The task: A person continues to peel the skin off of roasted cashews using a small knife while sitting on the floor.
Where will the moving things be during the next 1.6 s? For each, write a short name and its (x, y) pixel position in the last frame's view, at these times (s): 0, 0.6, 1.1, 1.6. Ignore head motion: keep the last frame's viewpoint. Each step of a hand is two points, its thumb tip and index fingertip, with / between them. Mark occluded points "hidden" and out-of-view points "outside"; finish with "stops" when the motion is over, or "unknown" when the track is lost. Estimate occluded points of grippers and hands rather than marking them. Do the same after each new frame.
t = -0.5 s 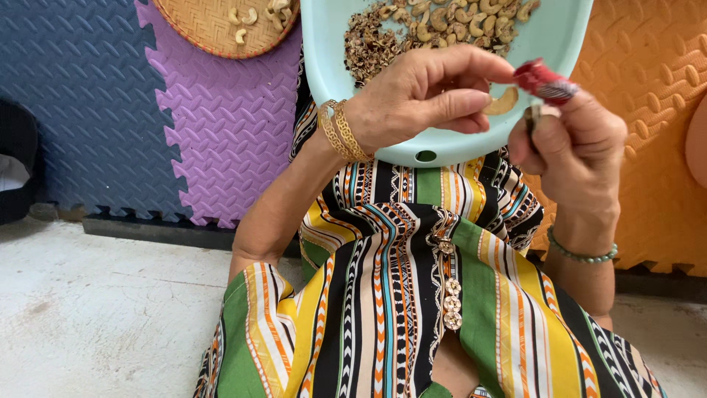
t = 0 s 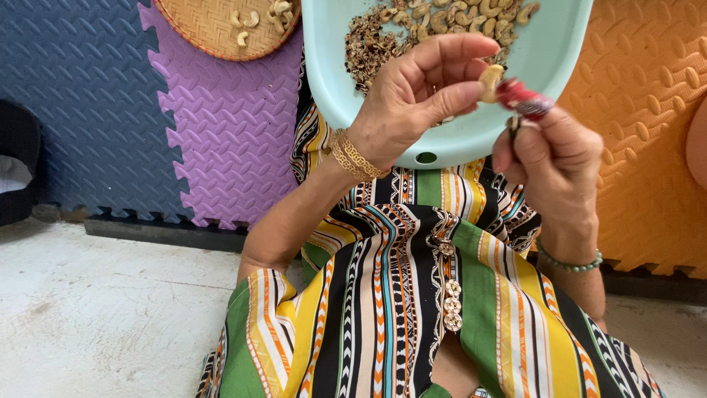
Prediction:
small dark-handled knife: (515, 125) (524, 112) (506, 88) (496, 94)
peeled cashew: (490, 82) (460, 79) hidden hidden
left hand: (481, 92)/(492, 49) (441, 82)/(456, 40) (283, 5)/outside outside
right hand: (520, 123)/(504, 88) (532, 106)/(516, 84) (497, 104)/(489, 97) (484, 105)/(489, 75)

